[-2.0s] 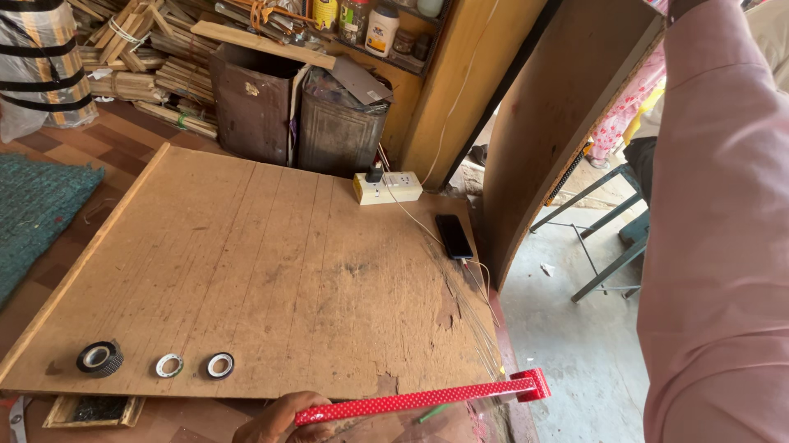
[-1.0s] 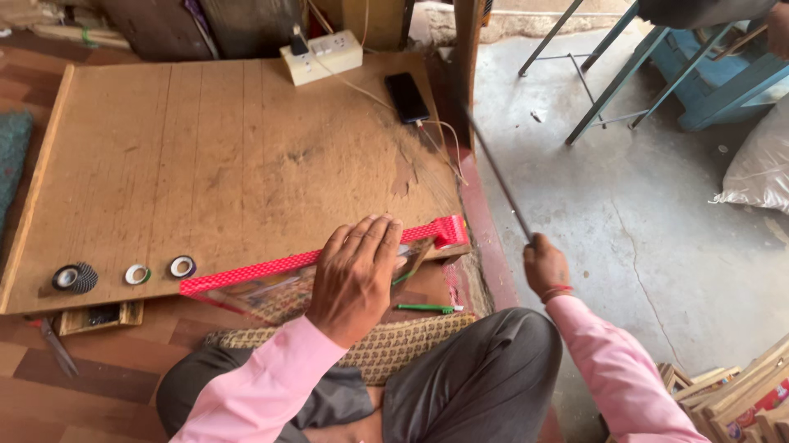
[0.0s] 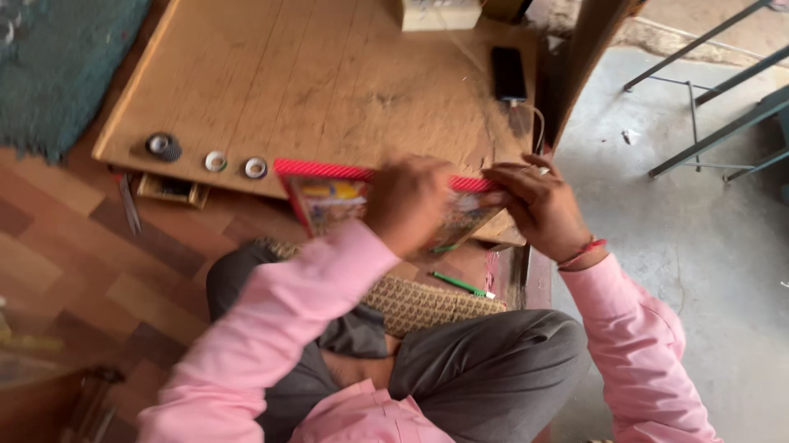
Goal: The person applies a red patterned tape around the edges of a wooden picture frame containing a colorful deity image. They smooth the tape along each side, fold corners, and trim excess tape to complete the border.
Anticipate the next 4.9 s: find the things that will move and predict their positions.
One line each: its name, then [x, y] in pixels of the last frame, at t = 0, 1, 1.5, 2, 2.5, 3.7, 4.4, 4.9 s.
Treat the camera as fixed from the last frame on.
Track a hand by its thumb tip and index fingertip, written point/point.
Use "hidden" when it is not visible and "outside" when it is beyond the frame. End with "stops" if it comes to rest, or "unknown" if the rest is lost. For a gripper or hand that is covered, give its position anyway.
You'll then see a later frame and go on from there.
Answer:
wooden picture frame with deity image: [376, 207] [392, 129] [348, 153] [371, 160] [386, 165] [370, 170] [379, 173] [370, 172]
red polka-dot tape roll: [537, 189] [542, 187] [451, 233] [444, 255] [451, 257] [435, 257] [246, 214] [250, 207]
left hand: [436, 182]/[440, 177] [303, 234]/[319, 236] [236, 190]/[254, 196] [276, 183]/[283, 198] [292, 192]/[294, 200] [436, 273]/[431, 266] [273, 221]/[245, 216] [269, 214]/[262, 202]
right hand: [491, 197]/[488, 170] [463, 66]/[460, 59] [466, 201]/[454, 203] [463, 224]/[454, 222] [470, 224]/[469, 225] [456, 227]/[448, 233] [457, 226]/[450, 230] [460, 247]/[467, 231]

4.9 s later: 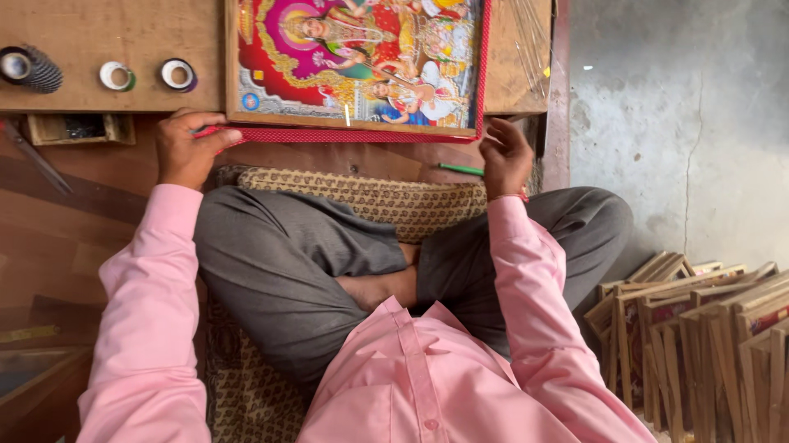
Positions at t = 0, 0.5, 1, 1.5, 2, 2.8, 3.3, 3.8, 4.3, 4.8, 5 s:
wooden picture frame with deity image: [357, 47] [371, 54] [370, 62] [373, 63] [373, 65] [371, 64] [369, 59] [356, 52] stops
red polka-dot tape roll: [207, 130] [216, 128] [216, 133] [218, 138] [218, 136] [215, 138] [214, 134] [219, 134] [225, 138] stops
left hand: [237, 136]/[221, 119] [242, 127]/[232, 114] [242, 130]/[233, 127] [245, 136]/[235, 134] [248, 134]/[237, 131] [244, 135]/[233, 129] [240, 134]/[228, 128] [245, 132]/[237, 127] [244, 133]/[237, 129] [244, 132]/[234, 126] [245, 131]/[232, 120]
right hand: [486, 141]/[494, 118] [479, 143]/[485, 135] [477, 139]/[481, 136] [479, 140]/[483, 137] [480, 139]/[484, 137] [479, 139]/[482, 135] [487, 133]/[491, 125] [434, 161]/[458, 118] [277, 171]/[252, 133] [376, 166]/[360, 125] [446, 163]/[464, 123]

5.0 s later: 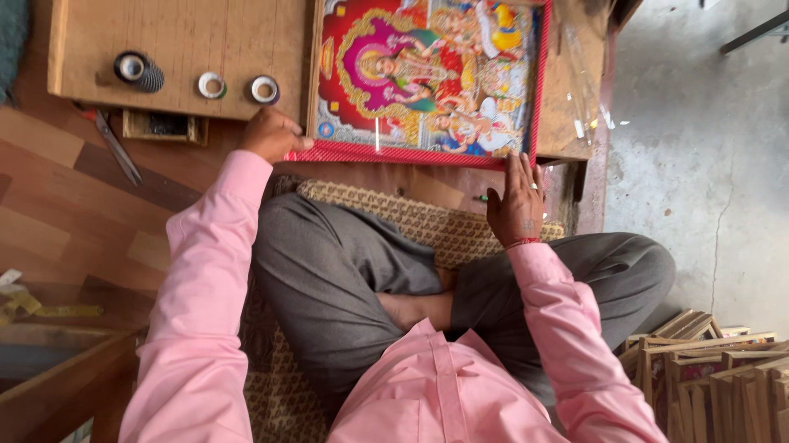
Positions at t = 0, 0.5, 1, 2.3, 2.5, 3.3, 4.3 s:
wooden picture frame with deity image: [425, 76] [453, 83] [476, 109] [427, 86] [408, 126] [444, 157] [451, 141]
red polka-dot tape roll: [291, 149] [297, 179] [344, 228] hidden hidden [642, 171] [642, 168]
left hand: [309, 145]/[299, 135] [323, 159]/[318, 158] [363, 201]/[361, 208] [384, 128]/[386, 108] [395, 155]/[393, 139] [453, 103]/[446, 116] [451, 70]/[437, 74]
right hand: [492, 188]/[513, 152] [463, 154]/[446, 145] [466, 151]/[468, 142] [525, 134]/[516, 116] [491, 120]/[469, 110] [484, 138]/[488, 118] [476, 135]/[487, 101]

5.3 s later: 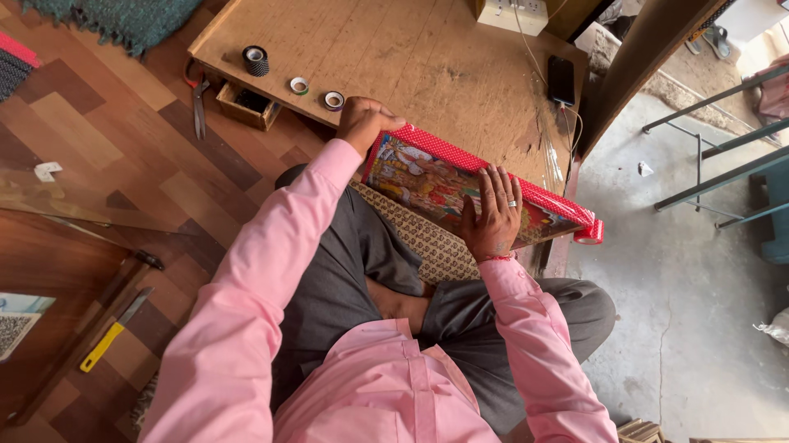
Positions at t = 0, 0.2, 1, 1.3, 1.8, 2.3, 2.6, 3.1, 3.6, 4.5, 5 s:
wooden picture frame with deity image: [459, 191] [458, 191] [449, 191] [451, 193] [468, 201] [468, 194] [460, 199] [472, 205] [471, 200] stops
left hand: [401, 122]/[396, 125] [401, 119]/[391, 128] [402, 117]/[389, 130] [406, 122]/[395, 130] [405, 123]/[398, 126] [399, 123]/[390, 116] [389, 126]/[388, 124] [448, 172]/[459, 161] [407, 160]/[401, 145] [487, 218]/[509, 175] [508, 212]/[515, 173]
right hand: [468, 196]/[484, 169] [468, 196]/[483, 169] [440, 141]/[445, 151] [442, 140]/[449, 149] [411, 176]/[411, 138] [465, 181]/[475, 154] [459, 175]/[462, 164] [457, 185]/[460, 179] [460, 185]/[462, 180] [582, 206]/[571, 219] [586, 205]/[582, 215]

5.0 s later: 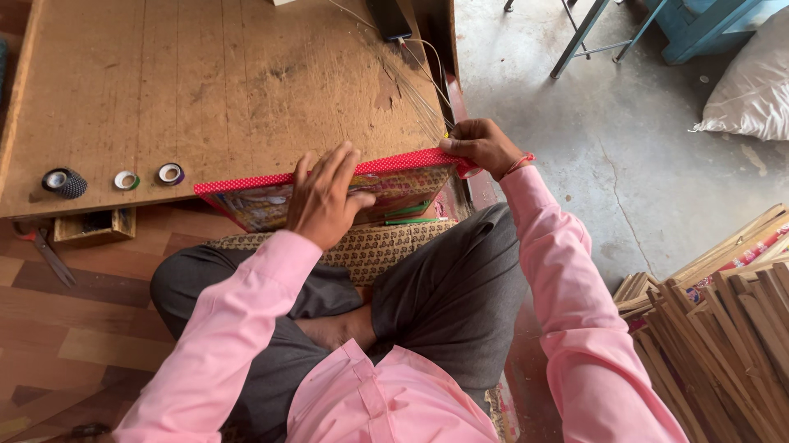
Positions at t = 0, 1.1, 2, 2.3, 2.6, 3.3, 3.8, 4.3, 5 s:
wooden picture frame with deity image: [333, 194] [332, 194] [331, 197] [329, 197] [324, 193] [316, 208] [320, 209] [326, 208] [327, 212]
red polka-dot tape roll: [466, 166] [476, 173] [469, 164] [469, 161] [476, 155] [467, 165] [460, 172] [466, 173] [474, 180]
left hand: [371, 193]/[354, 152] [418, 145]/[407, 143] [465, 167]/[460, 155] [462, 158]/[458, 152] [429, 166]/[422, 159] [231, 198]/[207, 176] [397, 328]/[360, 327] [439, 440]/[401, 396] [384, 304]/[383, 309]
right hand: [441, 141]/[447, 150] [446, 143]/[450, 152] [477, 152]/[470, 150] [478, 144]/[469, 148] [465, 143]/[472, 139] [404, 167]/[417, 140] [379, 194]/[388, 149] [381, 194]/[389, 148] [359, 193]/[369, 183]

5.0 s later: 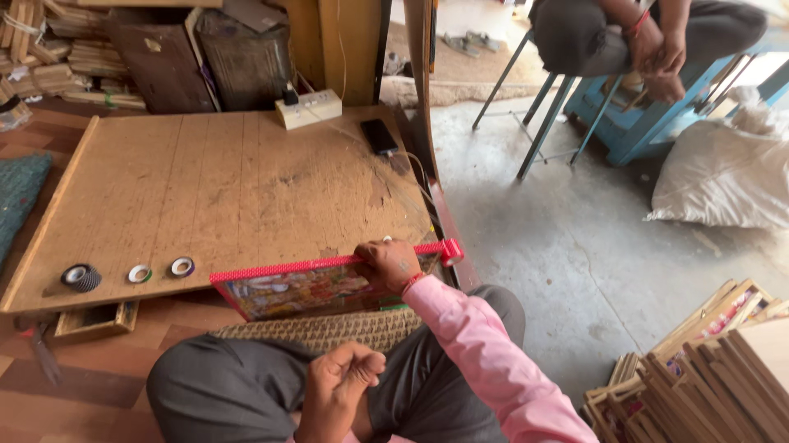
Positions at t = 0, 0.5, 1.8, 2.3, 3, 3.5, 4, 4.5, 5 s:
wooden picture frame with deity image: [323, 285] [286, 196] [306, 233] [308, 226] [310, 236] [308, 240] [311, 239] [315, 239] [309, 225]
red polka-dot tape roll: [451, 252] hidden [381, 304] [381, 300] [384, 303] [379, 307] [380, 308] [260, 319] [327, 304]
left hand: [375, 363]/[375, 370] [296, 317]/[299, 312] [247, 277]/[259, 281] [274, 281]/[265, 282] [372, 320]/[365, 309] [326, 312]/[326, 313] [388, 322]/[381, 310] [285, 331]/[270, 328] [336, 312]/[338, 312]
right hand: [351, 267]/[360, 259] [389, 195]/[390, 198] [381, 269]/[375, 276] [397, 256]/[382, 264] [383, 271]/[377, 280] [386, 272]/[379, 282] [382, 277]/[377, 285] [392, 276]/[388, 285] [383, 294]/[372, 301]

